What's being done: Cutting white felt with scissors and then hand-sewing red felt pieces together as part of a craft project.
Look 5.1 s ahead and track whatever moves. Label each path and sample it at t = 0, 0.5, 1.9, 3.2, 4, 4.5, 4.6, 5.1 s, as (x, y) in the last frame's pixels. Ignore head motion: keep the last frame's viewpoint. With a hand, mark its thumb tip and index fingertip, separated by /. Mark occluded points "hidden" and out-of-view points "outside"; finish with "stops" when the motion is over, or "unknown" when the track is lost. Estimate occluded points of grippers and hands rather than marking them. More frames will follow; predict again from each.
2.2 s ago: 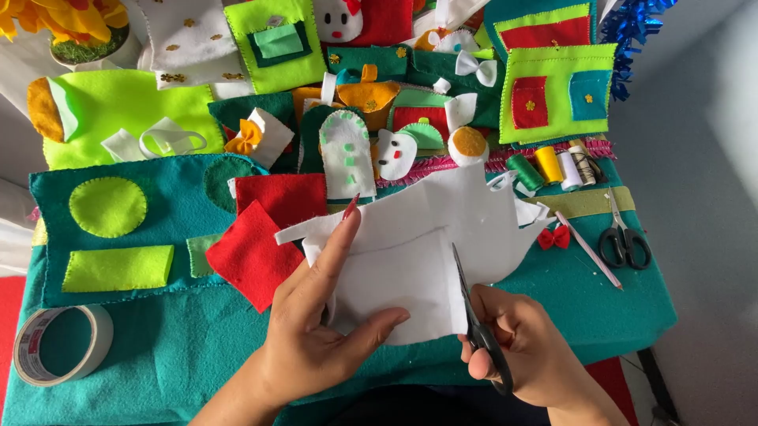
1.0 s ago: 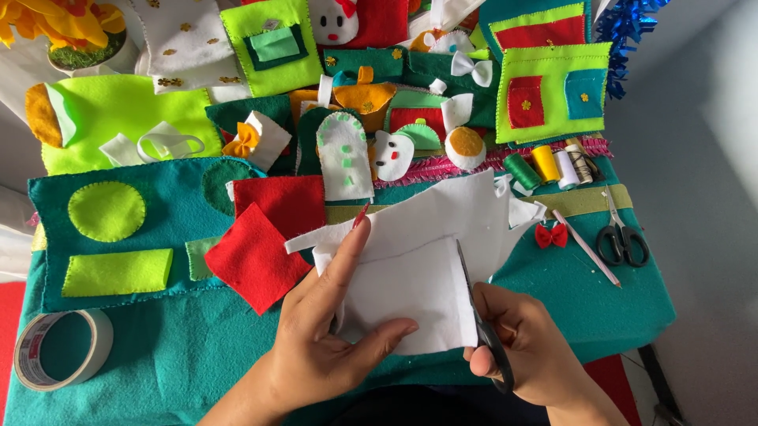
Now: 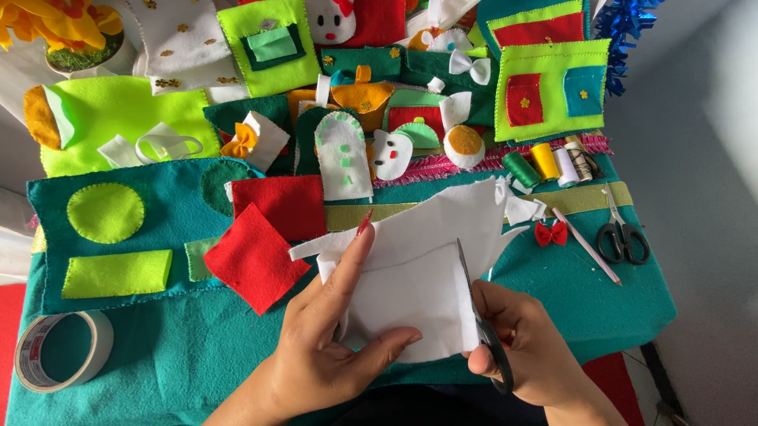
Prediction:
black-handled scissors: (482, 324) (480, 322) (482, 317) (453, 320) (467, 326) stops
white felt piece: (412, 280) (409, 279) (406, 275) (384, 209) (380, 213) (385, 217) stops
left hand: (414, 337)/(362, 231) (412, 336)/(361, 233) (361, 292)/(368, 260) (401, 279)/(375, 211) (405, 294)/(384, 216) (409, 287)/(385, 212) (404, 285)/(380, 207) (399, 284)/(376, 200)
right hand: (474, 349)/(449, 327) (470, 347)/(460, 335) (480, 346)/(472, 342) (455, 360)/(418, 311) (459, 361)/(463, 339) (468, 354)/(458, 335) (464, 358)/(460, 334) (458, 362)/(463, 341)

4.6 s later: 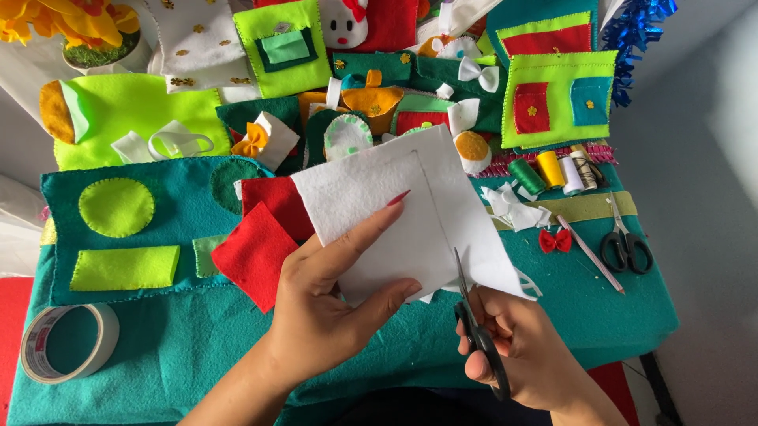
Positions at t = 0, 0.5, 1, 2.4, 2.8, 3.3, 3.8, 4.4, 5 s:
black-handled scissors: (474, 325) (475, 329) (476, 331) (479, 330) (480, 334) (484, 340) (480, 333) (489, 338) (487, 335)
white felt piece: (397, 217) (397, 219) (397, 222) (404, 235) (404, 238) (414, 255) (411, 253) (422, 262) (420, 262)
left hand: (416, 285)/(394, 208) (410, 284)/(391, 201) (411, 288)/(391, 202) (418, 303)/(397, 223) (422, 301)/(398, 225) (430, 314)/(411, 239) (428, 316)/(406, 239) (436, 320)/(419, 251) (436, 320)/(418, 249)
right hand: (471, 360)/(466, 337) (465, 364)/(469, 344) (459, 364)/(473, 347) (466, 371)/(475, 353) (482, 369)/(473, 357) (489, 371)/(448, 309) (473, 367)/(471, 350) (498, 368)/(439, 320) (480, 365)/(484, 351)

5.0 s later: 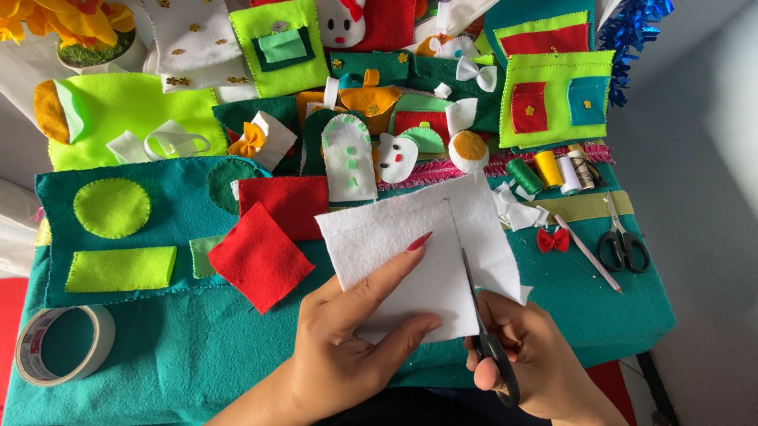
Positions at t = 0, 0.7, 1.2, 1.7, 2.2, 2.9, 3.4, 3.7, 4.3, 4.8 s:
white felt piece: (419, 263) (428, 278) (424, 276) (429, 293) (426, 293) (433, 303) (431, 303) (429, 302) (410, 290) (427, 306)
left hand: (435, 321)/(417, 249) (446, 337)/(431, 267) (444, 333)/(428, 265) (448, 345)/(437, 277) (446, 345)/(435, 277) (453, 355)/(446, 290) (452, 354)/(445, 289) (451, 354)/(443, 286) (426, 331)/(426, 287) (445, 348)/(437, 281)
right hand: (479, 366)/(482, 351) (497, 363)/(437, 306) (486, 356)/(462, 339) (497, 362)/(439, 310) (487, 358)/(449, 317) (496, 359)/(446, 295) (489, 355)/(455, 312) (486, 356)/(453, 314) (488, 362)/(468, 342) (497, 362)/(451, 312)

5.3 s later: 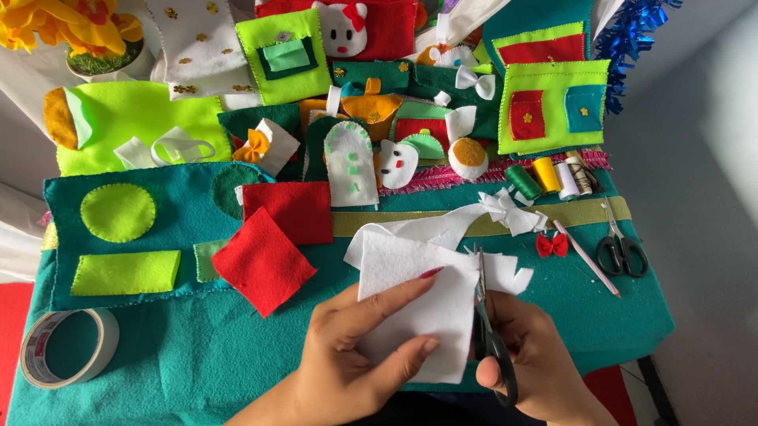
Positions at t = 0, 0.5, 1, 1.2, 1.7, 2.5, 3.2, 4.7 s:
black-handled scissors: (487, 331) (492, 352) (491, 357) (487, 339) (464, 329) (470, 348) (488, 354) (483, 345)
white felt piece: (418, 305) (401, 299) (391, 315) (391, 281) (393, 246) (381, 252) (398, 270) (400, 269)
left hand: (434, 343)/(427, 280) (399, 329)/(418, 251) (385, 351)/(422, 266) (343, 268)/(369, 181) (385, 284)/(392, 246) (379, 296)/(371, 250) (395, 314)/(392, 260) (410, 323)/(399, 271)
right hand: (482, 361)/(450, 323) (475, 378)/(472, 367) (476, 387)/(490, 391) (491, 369)/(483, 367) (453, 350)/(455, 343) (466, 315)/(455, 347) (494, 385)/(459, 361) (479, 382)/(452, 320)

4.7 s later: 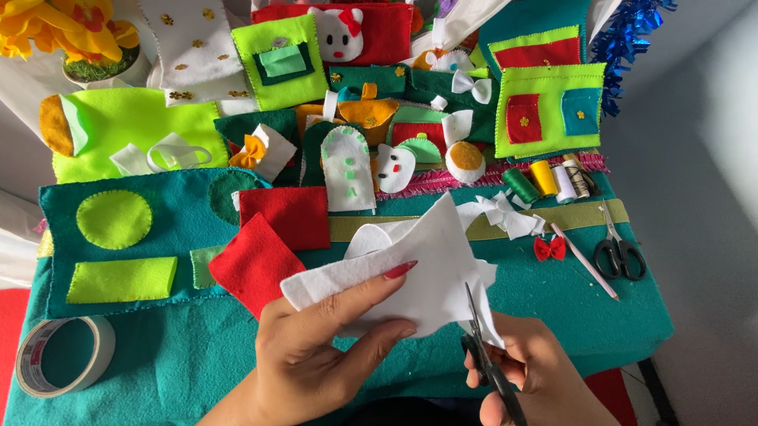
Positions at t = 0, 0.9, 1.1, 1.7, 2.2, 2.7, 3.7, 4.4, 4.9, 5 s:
white felt piece: (397, 277) (396, 273) (401, 278) (406, 282) (403, 279) (406, 291) (403, 288) (405, 296) (399, 296) (398, 296)
left hand: (407, 332)/(395, 279) (402, 322)/(391, 271) (410, 328)/(399, 278) (418, 335)/(408, 282) (409, 331)/(396, 272) (416, 345)/(407, 287) (409, 343)/(398, 282) (422, 356)/(412, 296) stops
right hand: (478, 390)/(451, 325) (458, 358)/(472, 361) (473, 384)/(470, 357) (467, 374)/(466, 356) (473, 328)/(467, 353) (470, 354)/(463, 338) (467, 357)/(475, 358) (462, 393)/(462, 335) (456, 394)/(459, 338) (465, 384)/(453, 336)

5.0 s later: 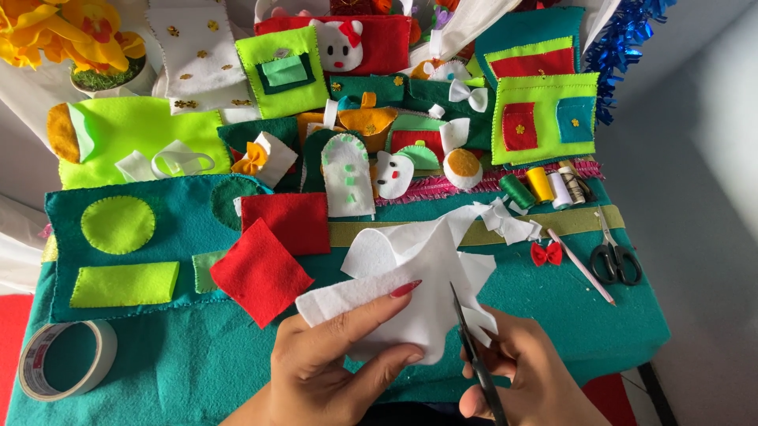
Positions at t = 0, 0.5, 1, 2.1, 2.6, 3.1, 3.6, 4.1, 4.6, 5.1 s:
black-handled scissors: (471, 349) (483, 348) (480, 349) (484, 351) (486, 353) (486, 350) (486, 350) (485, 349) (487, 344) (493, 329)
white felt piece: (397, 299) (398, 295) (393, 297) (405, 313) (408, 320) (408, 320) (409, 328) (405, 322) (406, 320) (383, 278)
left hand: (419, 356)/(406, 296) (410, 350)/(395, 285) (408, 351)/(388, 285) (410, 359)/(400, 306) (415, 368)/(413, 312) (413, 367)/(411, 311) (413, 378)/(414, 319) (413, 364)/(410, 304) (415, 359)/(412, 299) (379, 307)/(358, 235)
right hand: (463, 387)/(452, 340) (462, 368)/(461, 348) (463, 359)/(468, 362) (472, 375)/(473, 350) (503, 385)/(461, 366) (499, 382)/(460, 363) (478, 384)/(465, 336) (493, 381)/(460, 353) (480, 374)/(476, 348) (471, 347)/(532, 352)

